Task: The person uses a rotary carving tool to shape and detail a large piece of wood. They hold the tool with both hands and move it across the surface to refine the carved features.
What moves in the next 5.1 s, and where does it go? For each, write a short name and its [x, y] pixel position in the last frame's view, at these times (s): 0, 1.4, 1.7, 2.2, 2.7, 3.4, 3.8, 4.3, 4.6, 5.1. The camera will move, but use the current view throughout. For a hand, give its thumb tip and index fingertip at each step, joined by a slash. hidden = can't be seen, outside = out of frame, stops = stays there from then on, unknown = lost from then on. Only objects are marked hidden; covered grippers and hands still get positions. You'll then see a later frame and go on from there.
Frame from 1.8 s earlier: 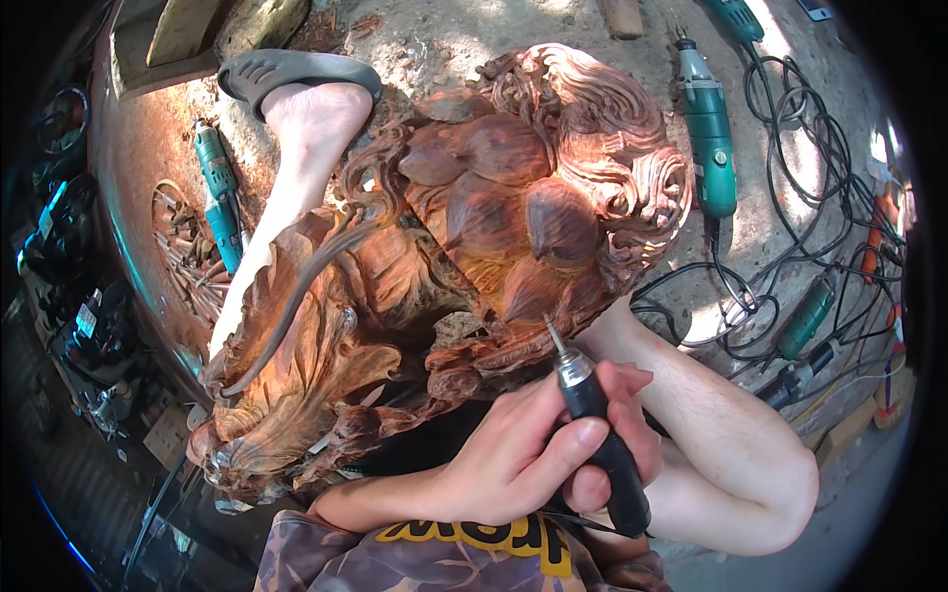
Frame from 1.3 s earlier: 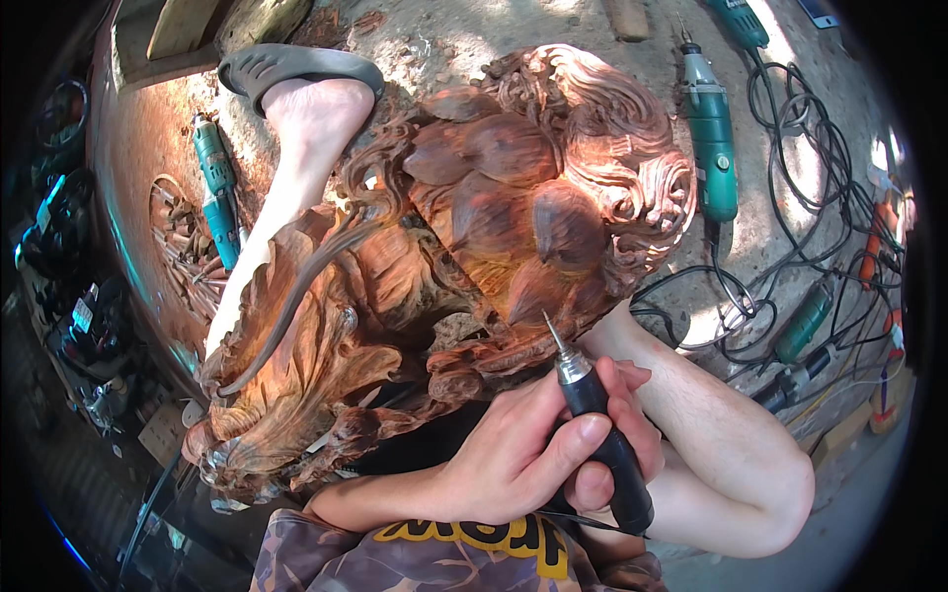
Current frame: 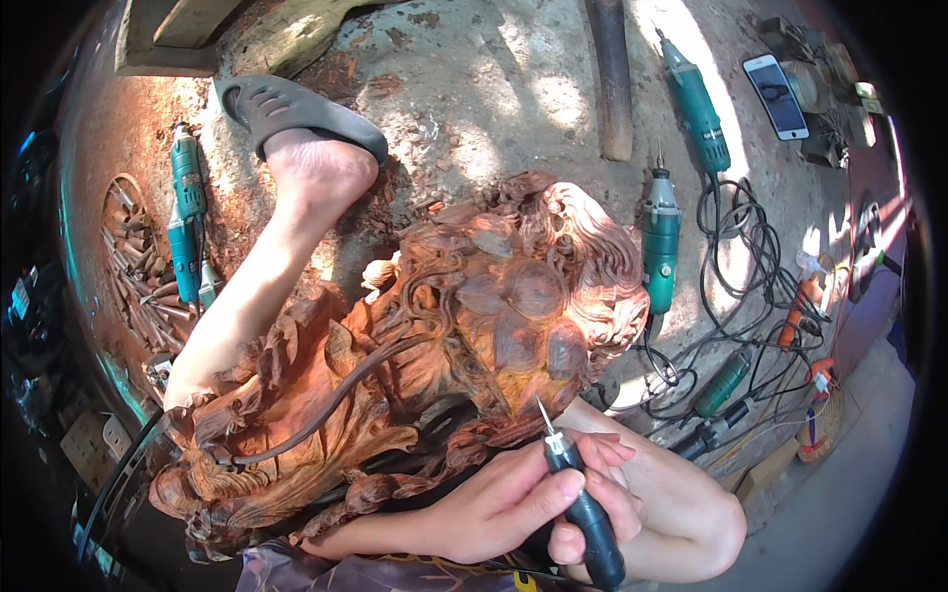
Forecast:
black rotary carving tool: [582, 503] [613, 465] [612, 469] [613, 462] [619, 454] [621, 454] [626, 444] [624, 441] [624, 497] [603, 467]
left hand: [581, 484]/[612, 457] [603, 450]/[620, 427] [607, 458]/[625, 424] [604, 448]/[621, 433] [612, 442]/[622, 409] [615, 445]/[627, 413] [619, 439]/[628, 412] [618, 434]/[626, 410] [628, 488]/[656, 441] [610, 461]/[635, 444]
right hand: [586, 540]/[603, 446] [613, 504]/[605, 438] [611, 505]/[598, 441] [611, 496]/[610, 430] [609, 487]/[612, 414] [618, 476]/[623, 400] [611, 473]/[627, 407] [649, 479]/[631, 408] [626, 498]/[658, 413] [583, 497]/[617, 451]

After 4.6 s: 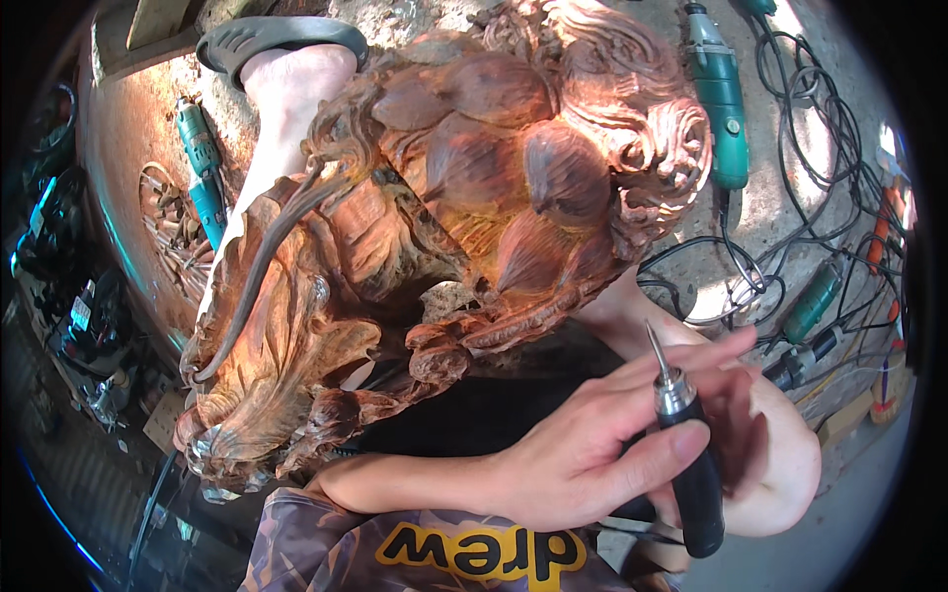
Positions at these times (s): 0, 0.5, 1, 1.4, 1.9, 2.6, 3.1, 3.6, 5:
black rotary carving tool: [690, 451] [668, 399] [672, 369] [680, 357] [685, 359] [679, 362] [680, 363] [729, 475] [681, 392]
left hand: [696, 439]/[743, 363] [673, 390]/[712, 366] [658, 364]/[684, 353] [663, 349]/[685, 334] [671, 352]/[686, 319] [669, 355]/[676, 319] [663, 355]/[676, 330] [715, 481]/[766, 444] [669, 375]/[695, 322]
right hand: [694, 451]/[745, 320] [641, 440]/[689, 376] [655, 415]/[687, 353] [665, 405]/[702, 341] [664, 407]/[695, 338] [666, 408]/[690, 343] [668, 411]/[692, 342] [711, 468]/[690, 413] [678, 461]/[689, 350]

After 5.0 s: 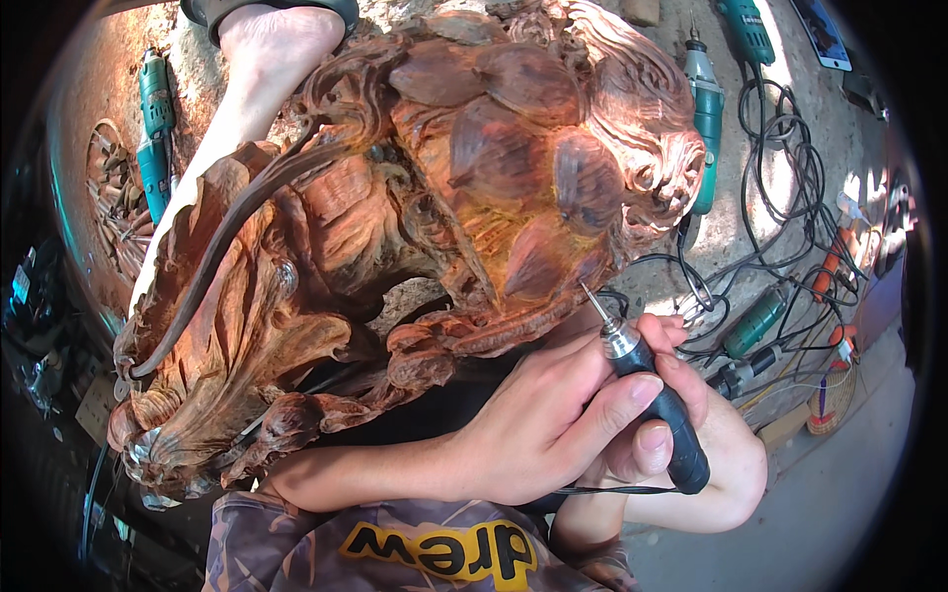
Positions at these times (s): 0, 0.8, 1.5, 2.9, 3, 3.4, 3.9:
black rotary carving tool: [655, 400] [672, 383] [665, 387] [667, 378] [660, 384] [665, 377] [667, 376]
left hand: [649, 384]/[666, 335] [652, 353]/[665, 323] [657, 357]/[666, 323] [657, 364]/[661, 344] [655, 370]/[661, 346] [656, 367]/[662, 342] [660, 361]/[667, 342]
right hand: [653, 464]/[662, 361] [679, 423]/[676, 317] [681, 438]/[675, 326] [657, 408]/[655, 328] [657, 436]/[659, 349] [658, 417]/[667, 335] [680, 429]/[676, 336]

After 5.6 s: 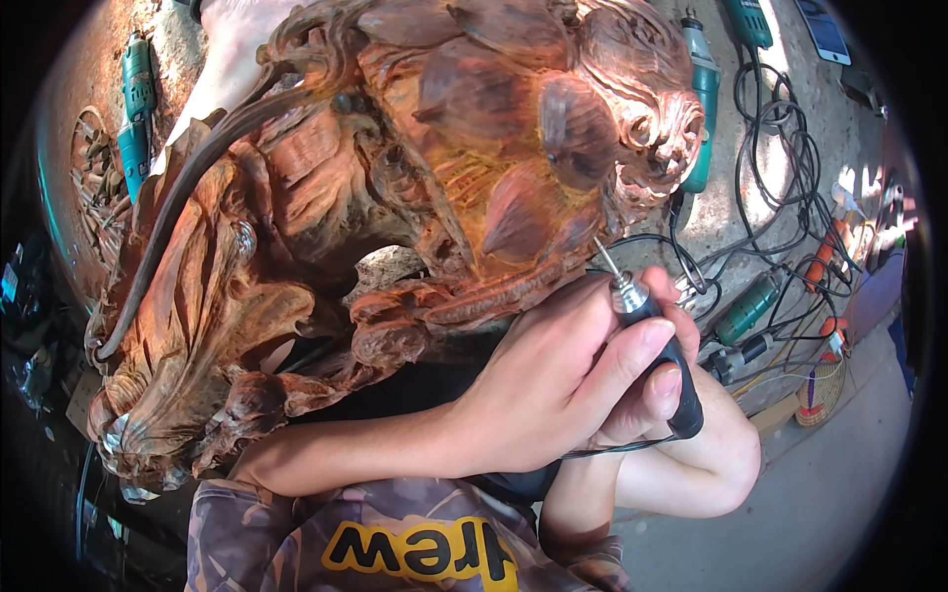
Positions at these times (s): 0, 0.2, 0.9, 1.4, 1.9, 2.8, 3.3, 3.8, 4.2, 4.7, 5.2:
black rotary carving tool: [662, 351] [656, 369] [624, 368] [614, 349] [622, 349] [628, 352] [629, 346] [631, 348] [629, 357] [630, 355] [629, 346]
left hand: [649, 341]/[656, 311] [659, 356]/[667, 327] [606, 343]/[607, 308] [598, 316]/[590, 275] [605, 312]/[602, 272] [612, 314]/[611, 273] [612, 309]/[613, 272] [613, 307]/[611, 277] [611, 312]/[616, 280] [611, 313]/[615, 276] [605, 309]/[611, 271]
right hand: [660, 405]/[660, 317] [658, 417]/[673, 331] [627, 400]/[603, 313] [613, 360]/[578, 286] [610, 358]/[594, 285] [619, 376]/[607, 286] [619, 369]/[611, 281] [615, 377]/[619, 287] [613, 375]/[617, 289] [610, 376]/[616, 289] [605, 375]/[610, 286]

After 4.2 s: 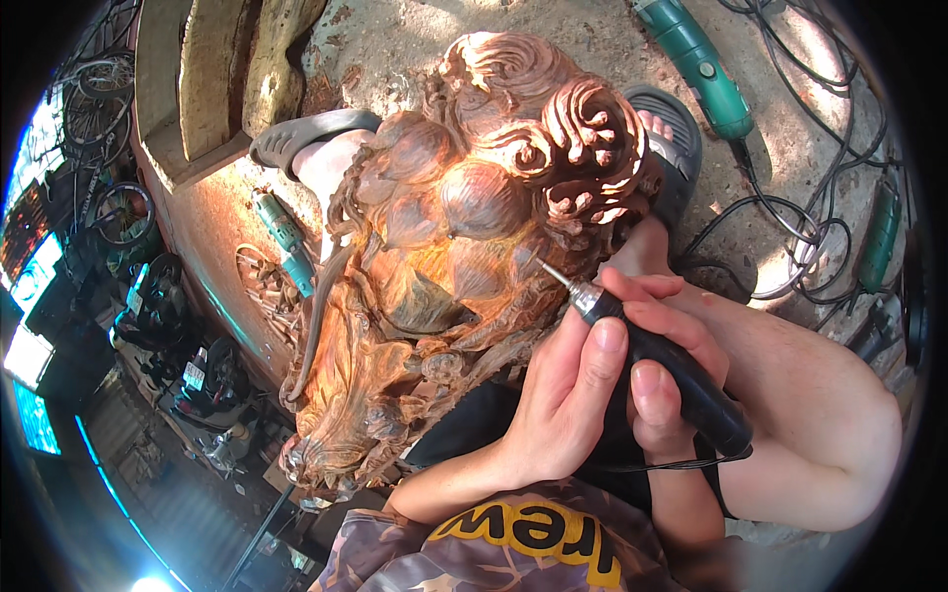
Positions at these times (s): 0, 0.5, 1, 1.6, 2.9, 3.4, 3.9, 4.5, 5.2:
left hand: [613, 320]/[654, 282] [614, 321]/[652, 279] [615, 318]/[651, 275] [624, 336]/[657, 291] [617, 326]/[652, 288] [616, 323]/[650, 286] [615, 330]/[649, 291] [625, 316]/[655, 285] [630, 324]/[660, 285]
right hand: [642, 380]/[629, 295] [642, 381]/[630, 295] [639, 381]/[624, 294] [657, 403]/[638, 309] [648, 386]/[628, 306] [648, 387]/[628, 302] [651, 387]/[629, 311] [658, 377]/[640, 297] [661, 378]/[646, 308]

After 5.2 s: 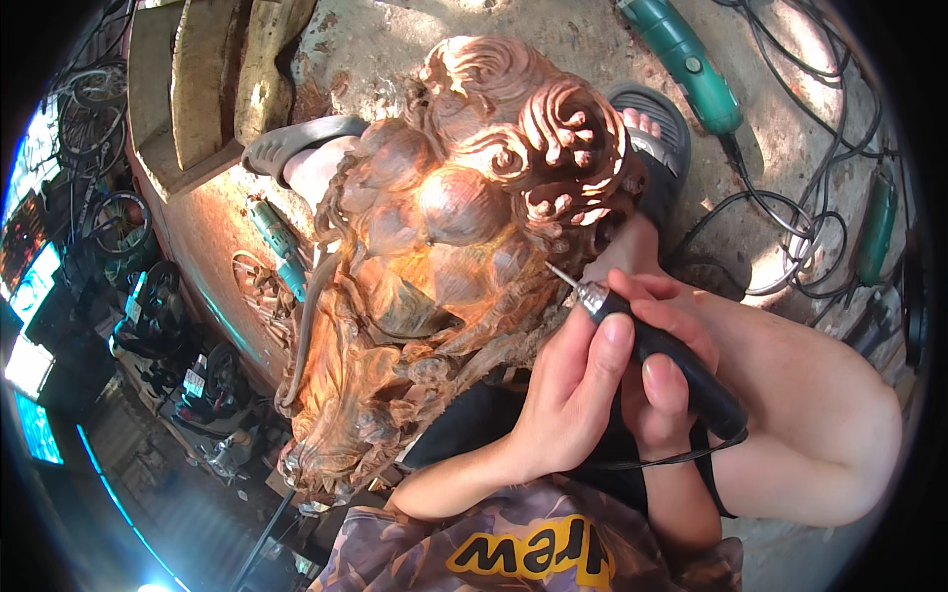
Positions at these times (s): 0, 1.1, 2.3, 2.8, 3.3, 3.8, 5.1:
black rotary carving tool: [665, 352] [665, 541] [724, 559] [751, 485] [640, 464] [621, 454] [653, 404]
large carved wooden sculpture: [422, 280] [449, 271] [423, 301] [391, 340] stops
left hand: [613, 326]/[647, 285] [271, 444]/[280, 424] [264, 447]/[279, 437] [236, 439]/[241, 428] [606, 444]/[658, 375] [581, 412]/[644, 379] [605, 371]/[656, 317]
right hand: [649, 379]/[634, 308] [627, 565]/[660, 461] outside/[758, 529] [751, 527]/[774, 413] [617, 506]/[653, 415] [600, 484]/[625, 377] [635, 440]/[650, 327]

